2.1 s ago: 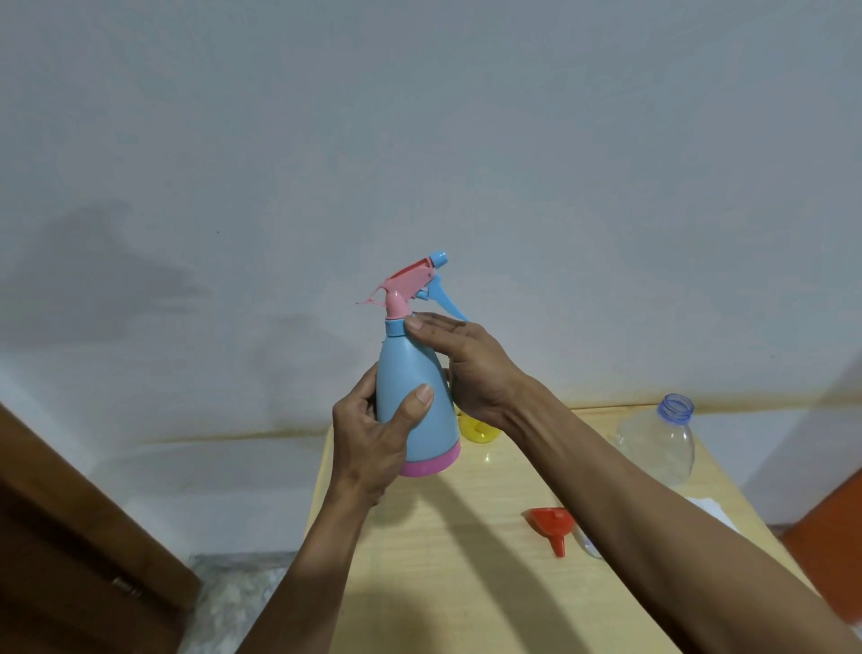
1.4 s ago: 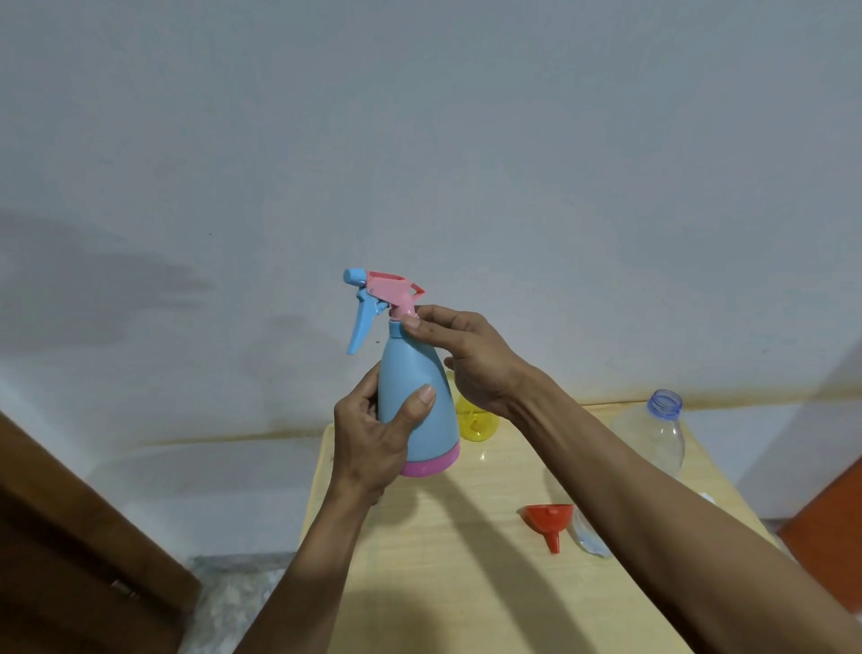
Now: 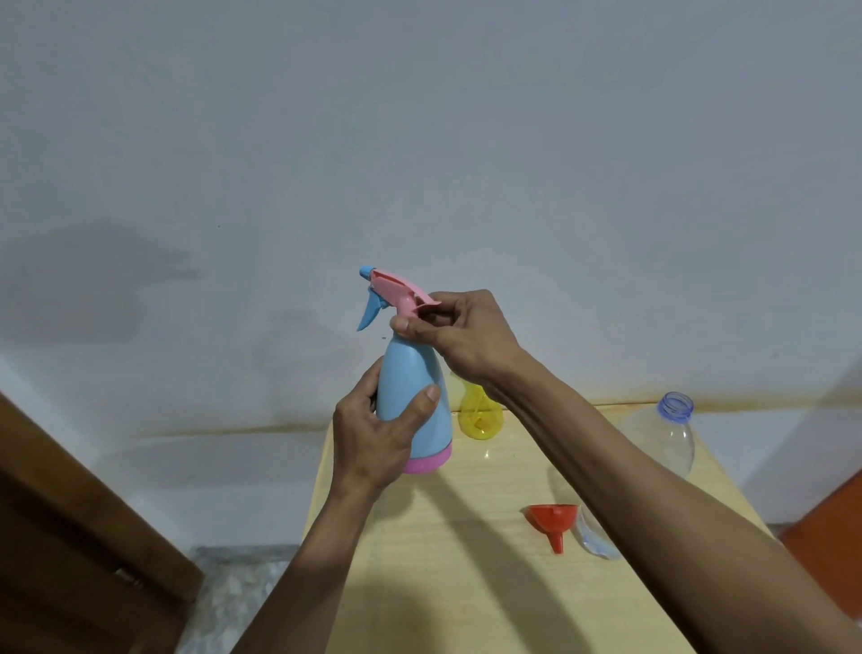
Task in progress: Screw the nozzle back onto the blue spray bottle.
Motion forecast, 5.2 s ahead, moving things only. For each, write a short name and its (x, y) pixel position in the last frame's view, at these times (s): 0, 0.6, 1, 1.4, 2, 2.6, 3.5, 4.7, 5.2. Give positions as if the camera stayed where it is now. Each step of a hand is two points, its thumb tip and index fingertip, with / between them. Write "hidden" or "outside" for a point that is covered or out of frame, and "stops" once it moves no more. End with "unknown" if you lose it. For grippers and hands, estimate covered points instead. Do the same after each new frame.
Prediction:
blue spray bottle: (414, 399) (429, 398) (432, 411) (449, 473) outside outside outside outside outside
pink trigger nozzle of the blue bottle: (397, 293) (417, 288) (424, 300) (441, 340) (702, 571) outside outside outside outside
left hand: (432, 387)/(404, 358) (455, 389)/(418, 357) (461, 406)/(422, 375) (464, 462)/(443, 424) outside outside outside outside outside
right hand: (394, 321)/(401, 314) (404, 278)/(415, 318) (417, 292)/(442, 347) (414, 335)/(436, 388) (728, 581)/(659, 616) outside outside outside outside

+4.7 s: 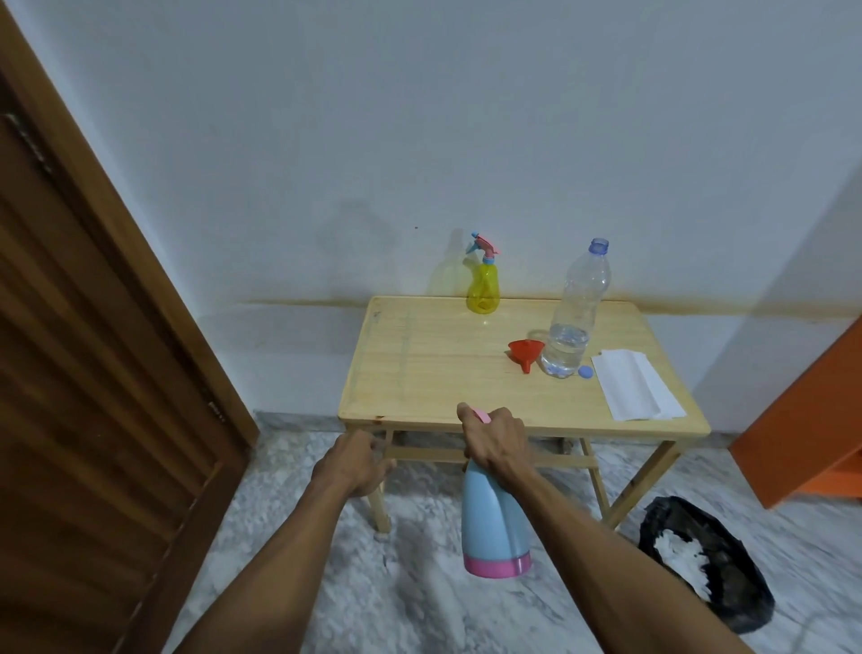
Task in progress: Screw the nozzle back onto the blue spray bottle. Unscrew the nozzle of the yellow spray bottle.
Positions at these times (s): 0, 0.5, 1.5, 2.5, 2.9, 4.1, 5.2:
blue spray bottle: (494, 519) (525, 504) (507, 344) (429, 271) (427, 276) stops
pink trigger nozzle of the blue bottle: (482, 418) (523, 405) (509, 273) (427, 240) (426, 249) stops
yellow spray bottle: (483, 289) (483, 289) (483, 289) (483, 289) (483, 289) (483, 289) (471, 266)
pink trigger nozzle of the yellow bottle: (482, 245) (482, 245) (482, 245) (482, 245) (482, 245) (482, 245) (475, 214)
left hand: (397, 460)/(378, 451) (425, 451)/(403, 437) (516, 365)/(490, 328) (434, 277)/(424, 267) (432, 288)/(423, 273) (460, 303)/(448, 299) (473, 254)/(468, 243)
right hand: (460, 400)/(471, 434) (506, 386)/(505, 427) (491, 268)/(484, 276) (429, 249)/(433, 246) (427, 258)/(433, 253) (488, 261)/(506, 253) (473, 224)/(477, 225)

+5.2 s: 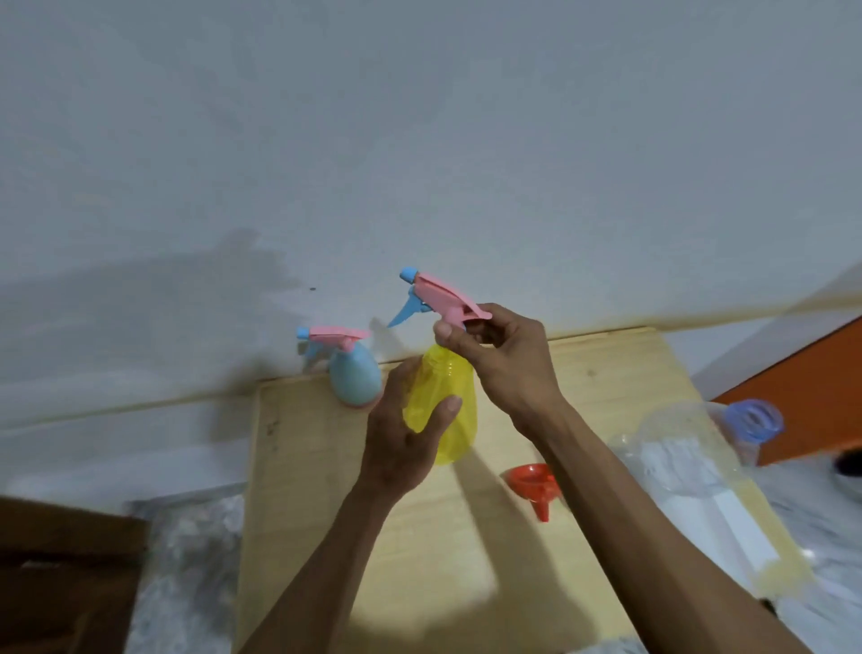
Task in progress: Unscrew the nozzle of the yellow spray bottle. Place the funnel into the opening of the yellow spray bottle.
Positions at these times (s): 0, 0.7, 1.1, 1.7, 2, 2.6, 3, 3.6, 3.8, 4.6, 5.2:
yellow spray bottle: (443, 403) (527, 487) (587, 612) (529, 643) outside (365, 630) (349, 595) (349, 568) (374, 537) (405, 527) (405, 526)
pink trigger nozzle of the yellow bottle: (440, 299) (514, 341) (565, 435) (535, 452) (406, 481) (328, 469) (322, 454) (547, 409) (494, 436) (452, 459) (456, 464)
left hand: (451, 397)/(433, 361) (538, 476)/(512, 432) (601, 609)/(575, 545) outside/(505, 588) outside/(405, 597) outside/(319, 573) (334, 641)/(307, 563) (352, 614)/(322, 538) (389, 570)/(342, 506) (435, 545)/(390, 504) (429, 548)/(387, 505)
right hand: (440, 327)/(448, 320) (522, 384)/(521, 374) (583, 491)/(583, 471) (542, 525)/(516, 528) (432, 560)/(402, 542) (344, 539)/(356, 495) (331, 515)/(357, 501) (537, 445)/(550, 433) (498, 464)/(508, 452) (459, 471)/(466, 478) (492, 478)/(504, 452)

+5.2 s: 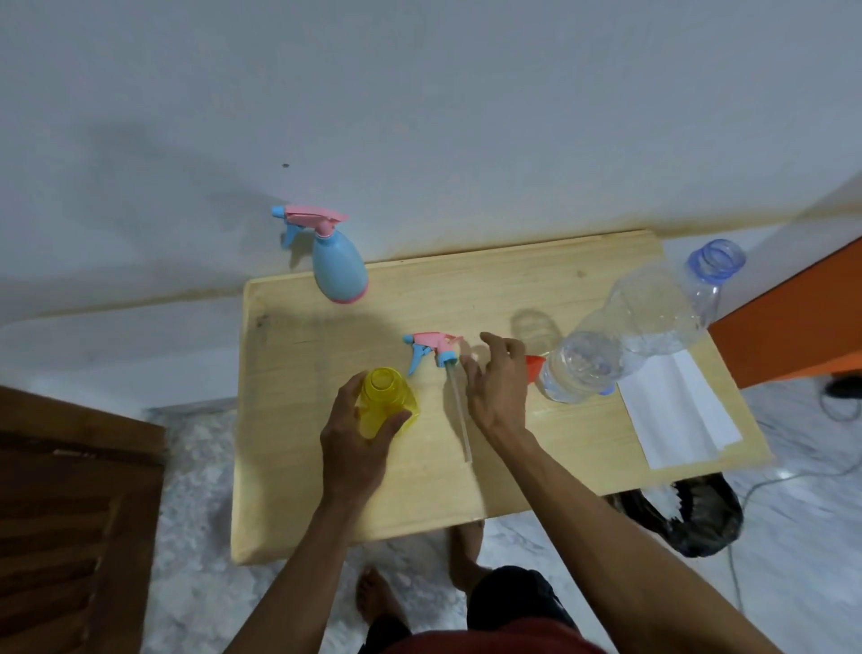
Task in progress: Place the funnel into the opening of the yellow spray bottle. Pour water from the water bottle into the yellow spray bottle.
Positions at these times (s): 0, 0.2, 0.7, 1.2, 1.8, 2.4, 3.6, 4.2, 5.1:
red plastic funnel: (535, 367) (514, 372) (514, 373) (433, 321) (375, 359) (375, 372) (380, 370) stops
clear plastic water bottle: (636, 325) (636, 325) (636, 325) (636, 325) (636, 325) (636, 325) (635, 323) (652, 258) (546, 342)
left hand: (405, 413)/(366, 377) (405, 413)/(365, 377) (406, 413)/(366, 376) (405, 414)/(366, 377) (403, 415)/(368, 380) (385, 442)/(318, 378) (420, 393)/(346, 346) (419, 400)/(350, 348) (423, 401)/(354, 345)
right hand: (469, 358)/(483, 337) (504, 383)/(537, 351) (498, 383)/(516, 369) (443, 346)/(464, 332) (390, 394)/(405, 370) (435, 409)/(448, 354) (600, 321)/(695, 286) (613, 243)/(798, 125) (483, 355)/(447, 261)

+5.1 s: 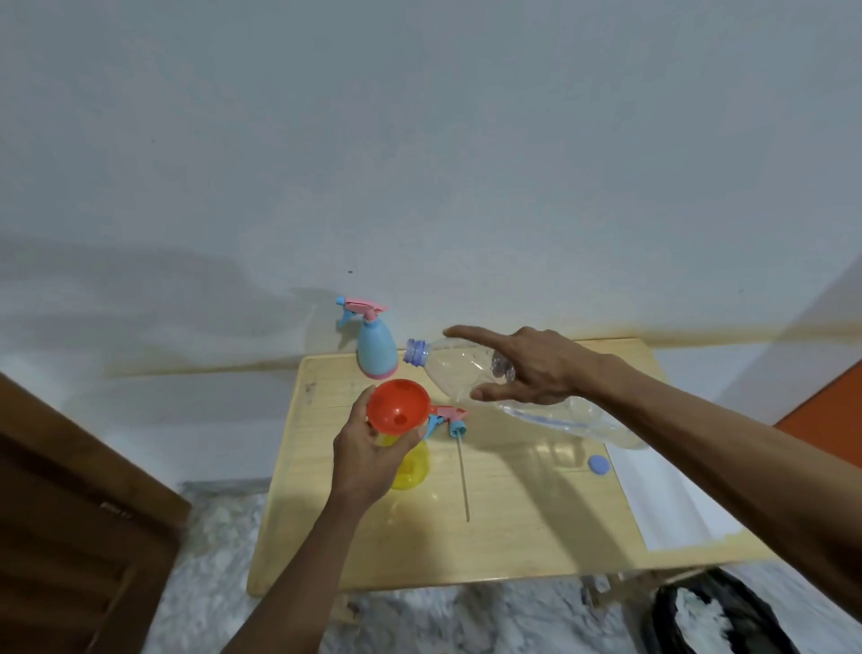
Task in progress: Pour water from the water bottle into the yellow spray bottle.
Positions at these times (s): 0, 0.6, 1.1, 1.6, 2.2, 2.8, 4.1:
clear plastic water bottle: (519, 386) (537, 395) (541, 394) (541, 394) (543, 392) (542, 390) (578, 394)
right hand: (470, 389)/(449, 324) (477, 402)/(447, 346) (480, 403)/(447, 350) (479, 405)/(445, 354) (479, 406)/(444, 356) (479, 405)/(442, 356) (550, 381)/(598, 333)

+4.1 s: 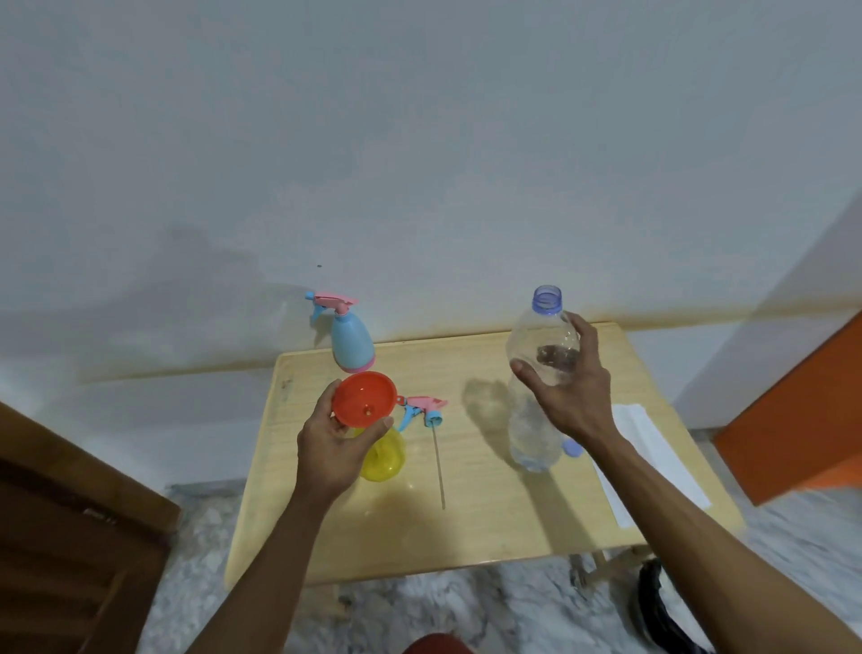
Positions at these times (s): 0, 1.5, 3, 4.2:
red plastic funnel: (364, 401) (365, 400) (446, 385) (494, 447)
clear plastic water bottle: (541, 378) (557, 374) stops
left hand: (391, 425)/(358, 388) (394, 420)/(346, 379) (462, 399)/(422, 369) (503, 468)/(485, 425)
right hand: (513, 366)/(559, 315) (526, 368)/(589, 333) (528, 371)/(588, 334) (527, 374)/(585, 341)

